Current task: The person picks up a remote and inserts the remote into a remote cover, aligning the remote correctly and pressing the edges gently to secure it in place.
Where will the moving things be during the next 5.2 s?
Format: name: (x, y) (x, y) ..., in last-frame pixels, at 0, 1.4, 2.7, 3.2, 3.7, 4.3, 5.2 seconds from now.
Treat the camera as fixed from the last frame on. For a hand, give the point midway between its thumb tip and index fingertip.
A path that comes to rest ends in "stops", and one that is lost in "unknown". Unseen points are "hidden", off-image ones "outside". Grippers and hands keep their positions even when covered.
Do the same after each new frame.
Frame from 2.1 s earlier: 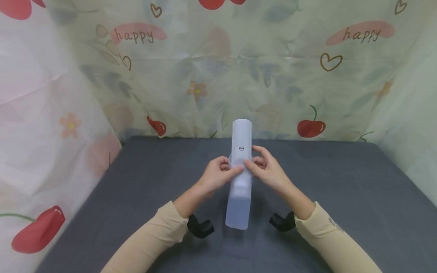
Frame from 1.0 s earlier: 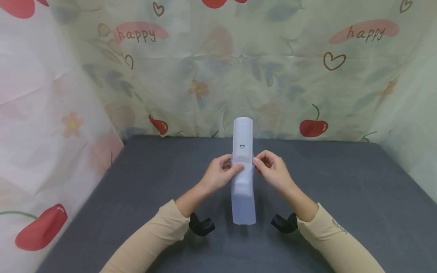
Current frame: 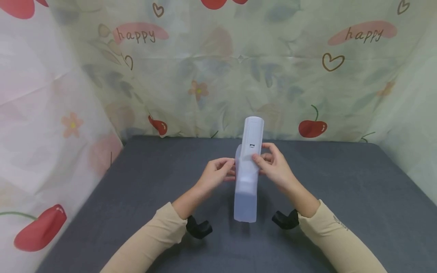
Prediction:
white remote control: (251, 152) (248, 155) (240, 153) (243, 154) (242, 154) (246, 157) (248, 158)
right hand: (254, 150) (249, 154) (251, 164) (254, 162) (253, 159) (251, 156) (248, 156)

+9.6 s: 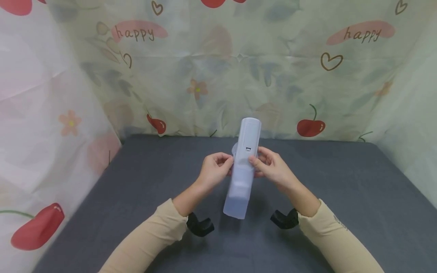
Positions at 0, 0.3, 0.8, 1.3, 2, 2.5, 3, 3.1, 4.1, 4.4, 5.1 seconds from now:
left hand: (233, 159) (234, 161) (239, 165) (237, 160) (241, 161) (241, 161) (242, 165) (243, 165) (234, 158) (234, 158) (239, 161)
right hand: (247, 153) (248, 156) (245, 158) (248, 166) (253, 160) (252, 158) (250, 155) stops

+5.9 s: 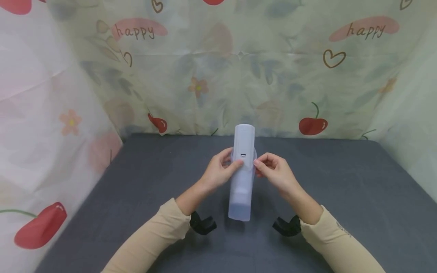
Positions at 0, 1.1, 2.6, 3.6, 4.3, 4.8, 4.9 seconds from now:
white remote control: (242, 159) (246, 154) (243, 175) (244, 177) (245, 175) (244, 178) (243, 179)
translucent silicone remote cover: (241, 188) (242, 178) (243, 162) (243, 165) (243, 163) (242, 166) (242, 167)
left hand: (240, 154) (238, 151) (236, 157) (231, 157) (231, 158) (235, 152) (236, 151)
right hand: (253, 162) (247, 161) (245, 164) (244, 168) (245, 164) (244, 166) (243, 167)

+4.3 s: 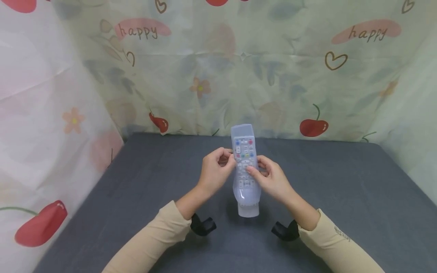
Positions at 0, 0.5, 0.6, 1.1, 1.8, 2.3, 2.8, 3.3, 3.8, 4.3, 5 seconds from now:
white remote control: (247, 176) (245, 178) (245, 179) (245, 180) (241, 184) (241, 185) (240, 182) (241, 179) (243, 179) (243, 178) (246, 175)
translucent silicone remote cover: (245, 164) (244, 166) (243, 168) (245, 169) (242, 174) (241, 174) (240, 171) (242, 168) (244, 167) (244, 166) (246, 164)
left hand: (233, 158) (237, 152) (237, 152) (240, 152) (243, 156) (240, 154) (238, 151) (238, 149) (234, 153) stops
right hand: (246, 164) (245, 167) (244, 167) (252, 153) (255, 161) (252, 163) (247, 163) (246, 165) (248, 165) (249, 163) (252, 160)

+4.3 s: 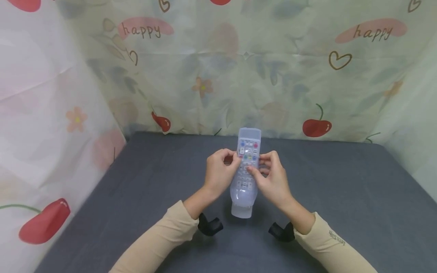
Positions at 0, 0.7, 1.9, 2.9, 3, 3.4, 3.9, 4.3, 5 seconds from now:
left hand: (237, 156) (238, 156) (246, 152) (243, 153) (242, 153) (242, 153) (240, 151) stops
right hand: (252, 163) (254, 160) (257, 154) (256, 161) (256, 162) (255, 166) (245, 169) (248, 165) (249, 165)

